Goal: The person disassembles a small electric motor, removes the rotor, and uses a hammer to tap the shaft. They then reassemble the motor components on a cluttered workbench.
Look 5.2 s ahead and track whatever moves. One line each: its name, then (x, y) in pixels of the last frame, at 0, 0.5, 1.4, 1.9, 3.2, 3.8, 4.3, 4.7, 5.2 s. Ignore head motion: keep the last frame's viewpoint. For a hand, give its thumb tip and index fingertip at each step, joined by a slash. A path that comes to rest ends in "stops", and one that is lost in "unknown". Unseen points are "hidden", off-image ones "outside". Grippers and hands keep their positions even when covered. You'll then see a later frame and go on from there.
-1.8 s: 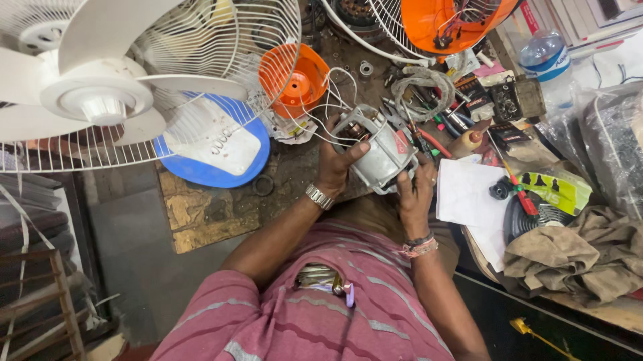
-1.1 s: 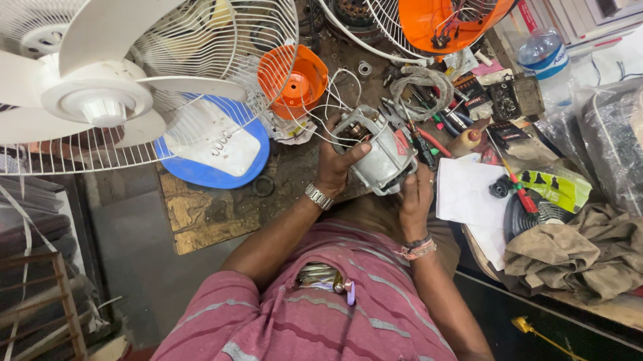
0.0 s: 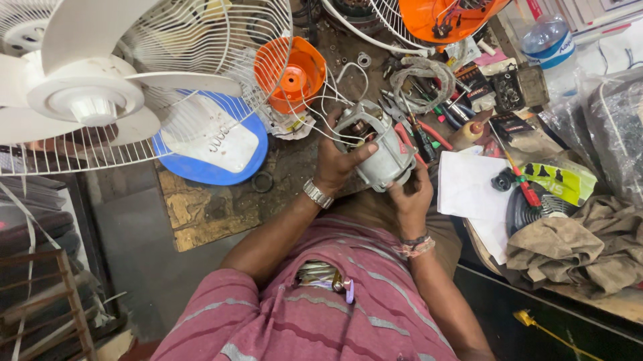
grey electric motor with white wires: (376, 145) (376, 141) (374, 144) (313, 152) (304, 161) stops
ball-peen hammer with wooden handle: hidden hidden hidden (415, 166) (435, 132) stops
left hand: (370, 148)/(351, 110) (365, 140)/(348, 104) (363, 145)/(348, 107) (307, 149)/(287, 113) (309, 166)/(284, 131) (297, 165)/(277, 130) stops
right hand: (387, 178)/(404, 155) (392, 176)/(406, 148) (382, 181)/(399, 158) (387, 196)/(392, 176) (357, 124)/(356, 117) (351, 127)/(353, 122) (333, 124)/(331, 115) (344, 120)/(345, 117) (344, 118)/(345, 113)

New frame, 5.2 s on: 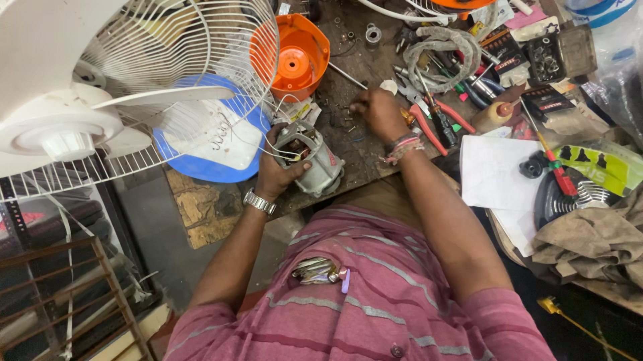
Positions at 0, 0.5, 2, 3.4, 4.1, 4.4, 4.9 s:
right hand: (354, 108)/(356, 101) (349, 114)/(349, 110) (347, 104)/(343, 101) (363, 149)/(364, 146) (360, 123)/(352, 119) (342, 133)/(332, 127) (345, 105)/(343, 85)

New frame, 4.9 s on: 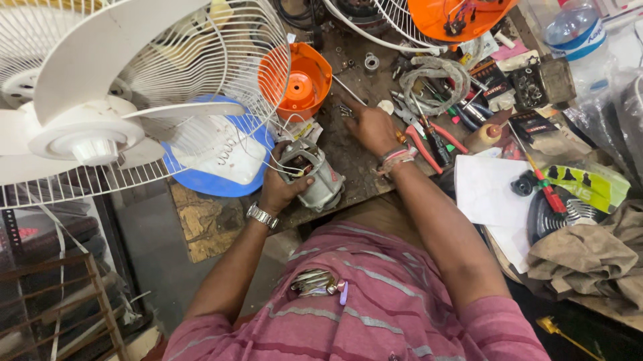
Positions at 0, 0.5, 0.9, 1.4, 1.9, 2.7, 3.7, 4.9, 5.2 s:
grey electric motor with white wires: (311, 175) (311, 174) (312, 173) (312, 190) (355, 96) (369, 128) stops
small orange plastic motor cover: (295, 81) (340, 53) (376, 71) (371, 139) (376, 146) stops
left hand: (311, 180)/(290, 143) (313, 179)/(289, 143) (313, 179)/(290, 143) (324, 213)/(296, 156) (353, 78)/(339, 59) (383, 155)/(372, 94) (311, 181)/(311, 170) (336, 146)/(334, 138) (333, 130)/(333, 122)
right hand: (347, 122)/(345, 103) (361, 87)/(366, 78) (411, 90)/(409, 103) (377, 180)/(374, 168) (380, 211)/(383, 202) (377, 219)/(380, 217) (358, 194)/(354, 186) (410, 157)/(413, 149) (404, 153)/(401, 140)

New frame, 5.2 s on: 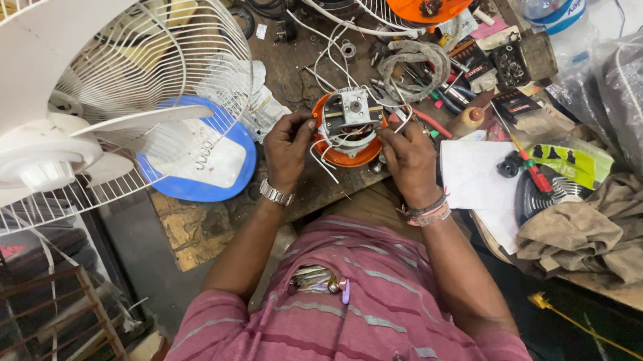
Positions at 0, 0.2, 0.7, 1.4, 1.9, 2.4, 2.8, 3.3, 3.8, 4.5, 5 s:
grey electric motor with white wires: (351, 120) (351, 117) (353, 117) (351, 114) (355, 114) (356, 130) (354, 126) (355, 124) (354, 124) (357, 135) (357, 136)
ball-peen hammer with wooden handle: (394, 170) (394, 170) (394, 170) (394, 170) (408, 169) (403, 202) (397, 190) (398, 185) (392, 199) (407, 194) (405, 178)
left hand: (311, 122)/(310, 115) (310, 119)/(310, 112) (313, 119)/(313, 111) (311, 163)/(309, 152) (371, 149)/(338, 77) (365, 163)/(345, 95) (365, 162)/(339, 92) (365, 161)/(338, 89) (362, 162)/(335, 89) (367, 170)/(344, 102) (366, 173)/(344, 107)
right hand: (384, 141)/(380, 128) (384, 146)/(375, 132) (384, 136)/(384, 128) (342, 187)/(339, 183) (405, 177)/(409, 163) (408, 213)/(399, 190) (402, 198)/(397, 174) (404, 195)/(402, 173) (399, 207)/(391, 186) (413, 204)/(410, 185) (410, 188)/(411, 173)

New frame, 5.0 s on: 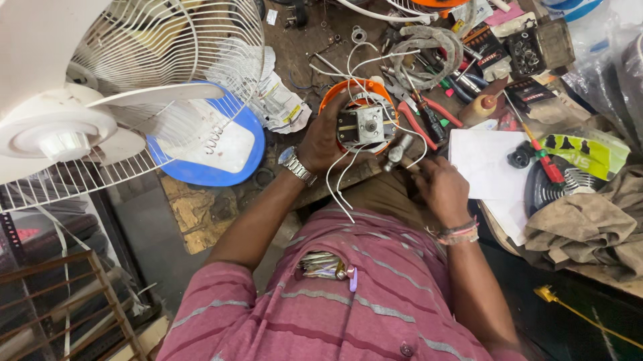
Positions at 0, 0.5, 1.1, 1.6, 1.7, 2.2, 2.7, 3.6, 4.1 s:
grey electric motor with white wires: (364, 123) (362, 104) (367, 108) (372, 108) (372, 108) (370, 103) (370, 104) (368, 109) (368, 109)
small orange plastic motor cover: (359, 110) (362, 121) (366, 124) stops
ball-peen hammer with wooden handle: (412, 166) (426, 159) (429, 160) (422, 177) (418, 188) (377, 178) (384, 179) (428, 164) (428, 164)
left hand: (372, 159)/(352, 91) (350, 134)/(321, 66) (362, 148)/(330, 92) (364, 135)/(355, 76) (364, 136)/(355, 78) (365, 133)/(357, 77) (365, 134)/(356, 80) (327, 164)/(322, 157) (329, 165)/(330, 161)
right hand: (416, 178)/(418, 162) (374, 161)/(386, 151) (408, 168)/(412, 146) (424, 189)/(425, 170) (421, 201)/(422, 180) (377, 187)/(377, 168) (387, 191)/(385, 169) (349, 182)/(349, 174) (348, 181)/(345, 174)

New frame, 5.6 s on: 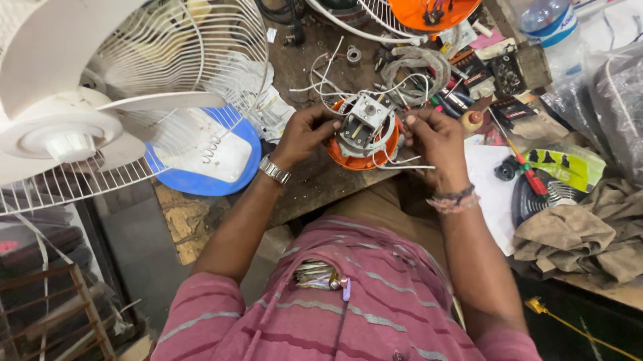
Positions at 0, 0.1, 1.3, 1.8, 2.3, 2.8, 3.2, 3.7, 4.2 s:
right hand: (409, 119)/(405, 119) (406, 113)/(402, 113) (395, 123)/(398, 111) (390, 121)/(396, 110) (393, 120)/(395, 114) stops

